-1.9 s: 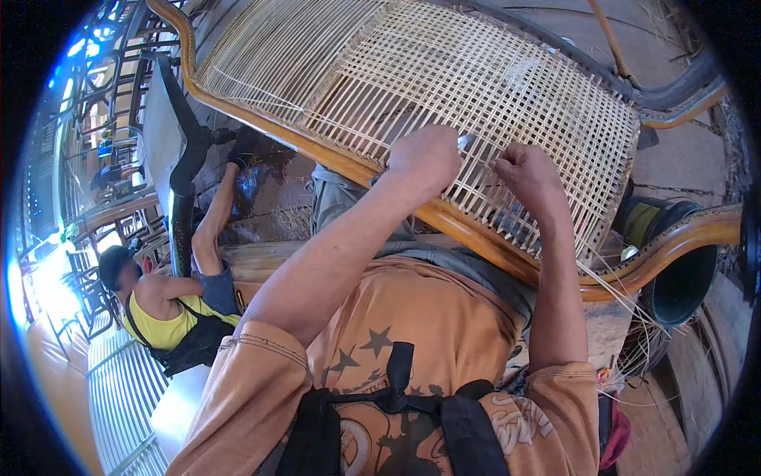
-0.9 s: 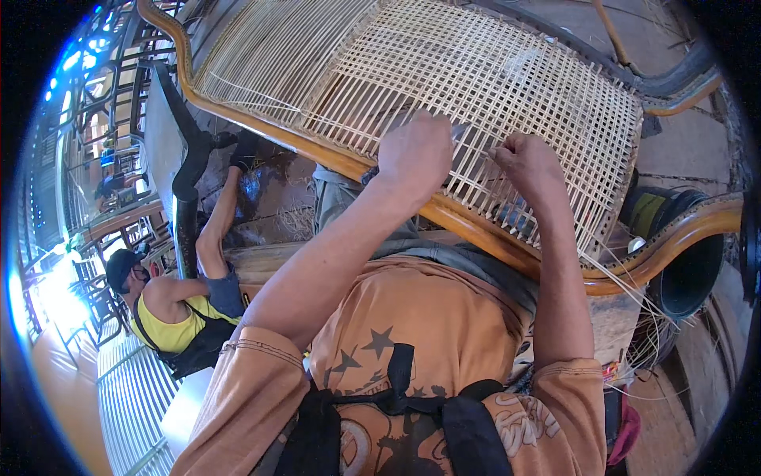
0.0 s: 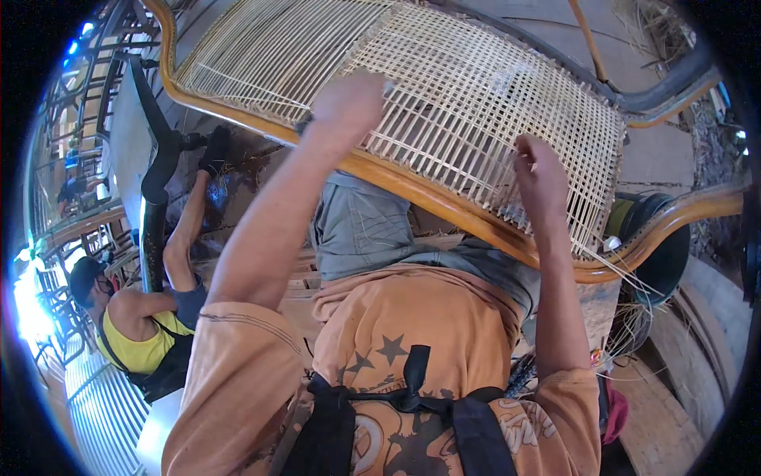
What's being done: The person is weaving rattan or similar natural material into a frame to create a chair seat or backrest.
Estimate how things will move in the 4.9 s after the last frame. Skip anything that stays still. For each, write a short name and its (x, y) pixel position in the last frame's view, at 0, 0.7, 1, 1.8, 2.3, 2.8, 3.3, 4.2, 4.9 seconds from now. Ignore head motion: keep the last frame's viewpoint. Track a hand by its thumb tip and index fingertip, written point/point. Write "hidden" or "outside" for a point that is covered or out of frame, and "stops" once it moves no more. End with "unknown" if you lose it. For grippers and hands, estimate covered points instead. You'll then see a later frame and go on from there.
metal weaving tool with dark handle: (386, 87) (390, 177) (392, 176) (301, 231) (409, 193) (411, 195) (487, 158) (479, 158) (472, 151)
thin rattan weaving strand: (452, 123) (406, 113) (385, 98) (521, 193) (519, 184) (504, 158) (503, 176) (497, 174) (493, 175)
left hand: (382, 102)/(381, 102) (393, 174)/(386, 172) (396, 172)/(389, 171) (296, 202)/(296, 171) (487, 177)/(485, 166) (480, 192)/(477, 182) (473, 165)/(469, 167) (465, 164)/(459, 167) (457, 155)/(453, 156)
right hand: (517, 155)/(518, 142) (409, 110)/(415, 115) (385, 99)/(394, 102) (543, 176)/(540, 186) (537, 164)/(536, 174) (506, 154)/(510, 162) (509, 172)/(514, 180) (507, 172)/(509, 180) (506, 177)/(507, 181)

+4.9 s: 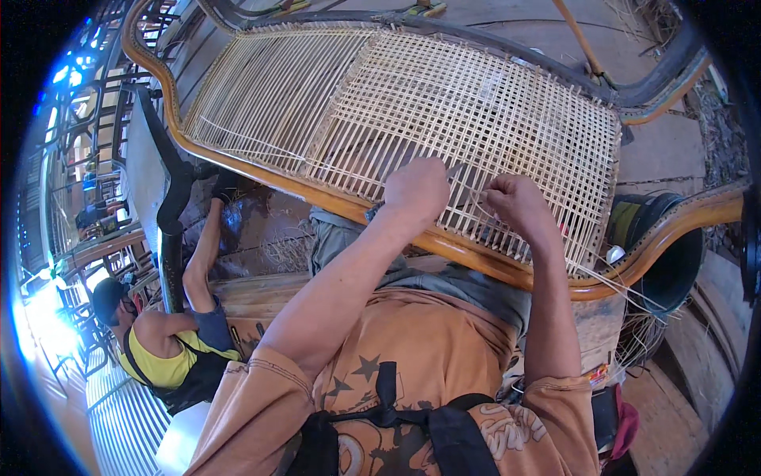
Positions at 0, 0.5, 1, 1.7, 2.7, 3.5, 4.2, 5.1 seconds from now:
metal weaving tool with dark handle: (451, 173) (451, 169) (445, 171) (445, 174) (427, 165) (435, 155) (364, 193) (305, 131)
thin rattan weaving strand: (476, 195) (479, 199) (472, 194) (473, 191) (472, 189) (471, 183) (465, 179) (449, 145)
left hand: (435, 179)/(433, 180) (436, 178)/(431, 178) (439, 181)/(429, 179) (429, 179)/(423, 179) (425, 177)/(416, 171) (425, 171)/(420, 170) (422, 175)/(428, 163) (295, 134)/(297, 132)
right hand: (487, 196)/(489, 200) (489, 196)/(487, 198) (480, 188)/(484, 191) (476, 186)/(485, 190) (479, 189)/(480, 192) (480, 184)/(474, 181) (470, 185)/(486, 191) (461, 144)/(475, 149)

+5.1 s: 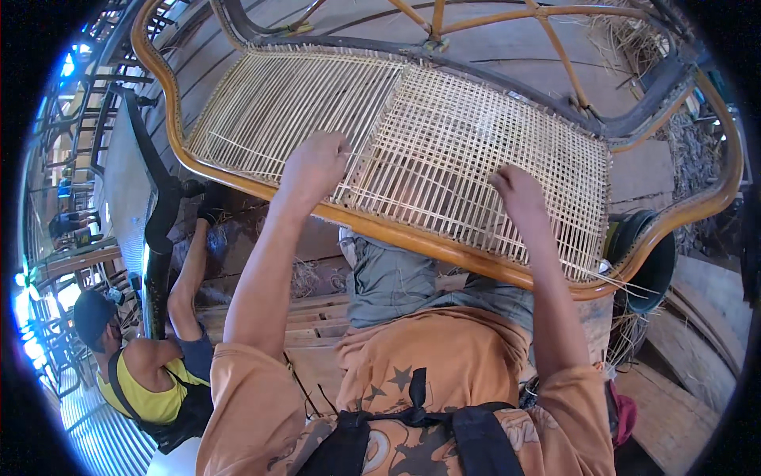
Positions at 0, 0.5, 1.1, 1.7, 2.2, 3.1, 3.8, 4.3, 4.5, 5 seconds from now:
metal weaving tool with dark handle: (345, 150) (387, 225) (377, 223) (388, 198) (377, 205) (387, 197) (445, 200) (368, 206) stops
thin rattan weaving strand: (482, 176) (487, 205) (482, 214) (484, 217) (484, 214) (473, 209) (474, 208) (473, 210) (475, 208) (467, 206)
left hand: (337, 152)/(335, 150) (458, 199)/(453, 196) (462, 199)/(446, 197) (446, 210)/(443, 211) (466, 211)/(437, 207) (443, 201)/(441, 198) (455, 206)/(431, 201) (444, 209)/(429, 206) (449, 207)/(426, 202) (441, 205)/(425, 200)
right hand: (488, 175)/(496, 180) (493, 202)/(491, 207) (489, 206)/(491, 213) (489, 207)/(490, 215) (491, 209)/(492, 216) (481, 208)/(485, 215) (483, 207)/(486, 214) (481, 206)/(486, 215) stops

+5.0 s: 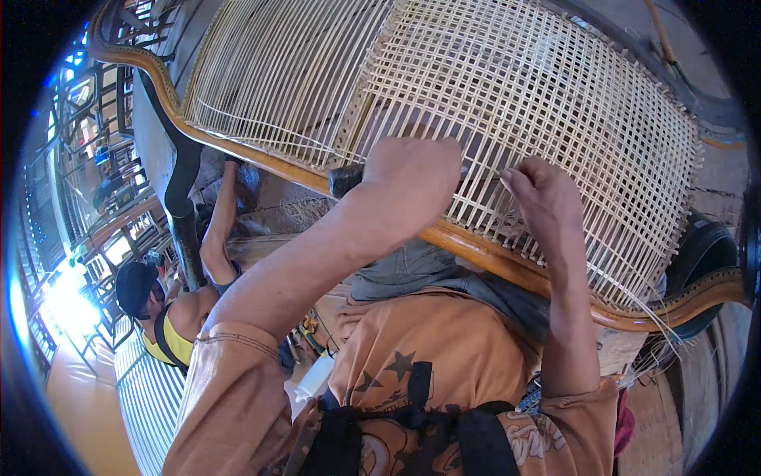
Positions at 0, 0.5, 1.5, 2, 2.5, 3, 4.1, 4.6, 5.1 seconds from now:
metal weaving tool with dark handle: (347, 180) (337, 181) (345, 170) (446, 145) (449, 137) (458, 130) (444, 137) (440, 127) (435, 127)
thin rattan weaving strand: (497, 174) (504, 175) (506, 179) (509, 183) (513, 178) (502, 167) (492, 160) (497, 162) (490, 156)
left hand: (454, 175)/(435, 166) (456, 175)/(426, 164) (438, 167)/(425, 161) (451, 161)/(426, 155) (456, 155)/(439, 159) (453, 149)/(441, 153) (438, 148)/(424, 147) (435, 144)/(424, 141) (429, 136)/(434, 121)
right hand: (511, 172)/(520, 182) (515, 175)/(522, 184) (516, 171)/(520, 187) (521, 184)/(526, 192) (527, 177)/(525, 185) (514, 164)/(516, 167) (503, 158)/(514, 165) (506, 157)/(515, 161) (497, 159)/(513, 154)

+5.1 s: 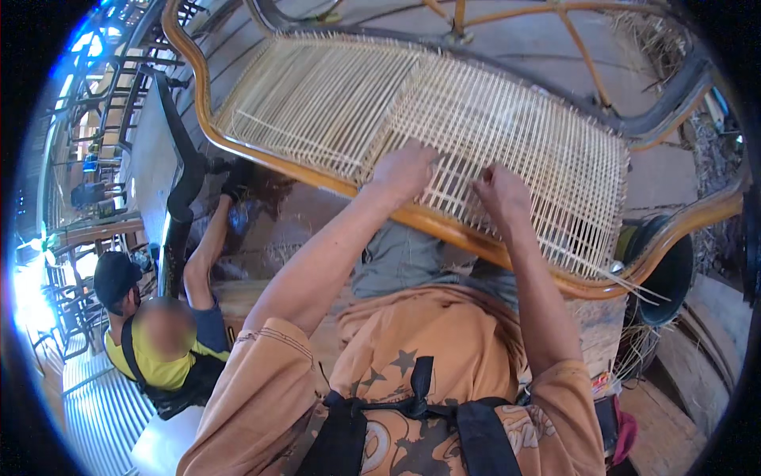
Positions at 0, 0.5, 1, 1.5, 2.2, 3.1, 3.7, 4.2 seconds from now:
metal weaving tool with dark handle: (433, 159) (373, 172) (362, 107) (433, 164) (429, 154) (422, 153) stops
thin rattan weaving strand: (471, 181) (480, 172) (407, 130) (453, 160) (450, 173) (442, 172) (444, 173) (438, 169)
left hand: (429, 165)/(432, 157) (425, 162)/(424, 160) (354, 120)/(355, 116) (433, 168)/(424, 169) (429, 165)/(419, 170) (418, 164)/(412, 168) (421, 162)/(410, 166) (415, 161)/(404, 164)
right hand: (477, 182)/(487, 180) (487, 181)/(490, 177) (422, 135)/(428, 134) (456, 163)/(460, 166) (457, 172)/(459, 176) (449, 171)/(452, 175) (453, 171)/(454, 174) (444, 167)/(452, 173)

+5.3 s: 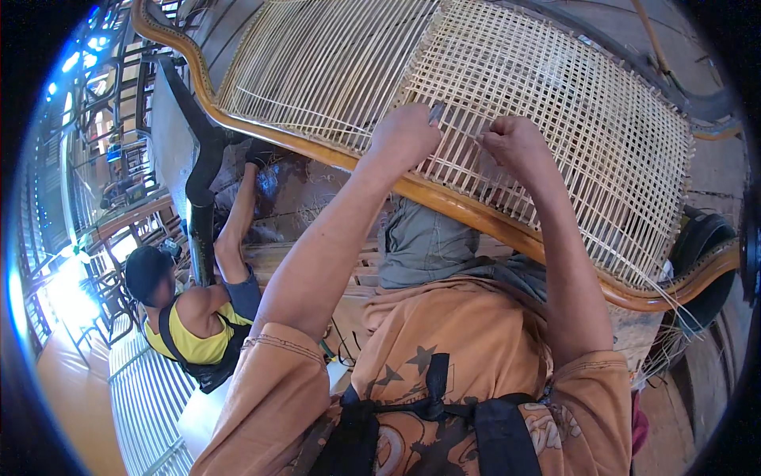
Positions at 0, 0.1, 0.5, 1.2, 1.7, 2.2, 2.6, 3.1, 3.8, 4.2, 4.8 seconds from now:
metal weaving tool with dark handle: (435, 113) (433, 111) (439, 116) (439, 117) (429, 107) (423, 102) (438, 102) (336, 75) (441, 138) (444, 139) (435, 112)
thin rattan weaving strand: (476, 138) (478, 138) (465, 129) (469, 129) (466, 131) (468, 131) (467, 127) (381, 94) (452, 114) (452, 121) (446, 119)
left hand: (432, 126)/(423, 126) (433, 126)/(424, 125) (430, 127)/(423, 124) (427, 127)/(415, 120) (424, 114)/(423, 110) (422, 118)/(428, 113) (420, 106)/(416, 105) (331, 82)/(330, 75) (427, 148)/(424, 135) (431, 150)/(429, 149) (417, 113)/(419, 114)
right hand: (483, 137)/(489, 145) (486, 139)/(488, 145) (473, 127)/(487, 135) (479, 128)/(484, 129) (476, 135)/(476, 133) (474, 135)/(477, 133) (478, 132)/(483, 126) (403, 96)/(408, 97) (452, 107)/(463, 111) (456, 113)/(472, 119) (450, 116)/(456, 117)

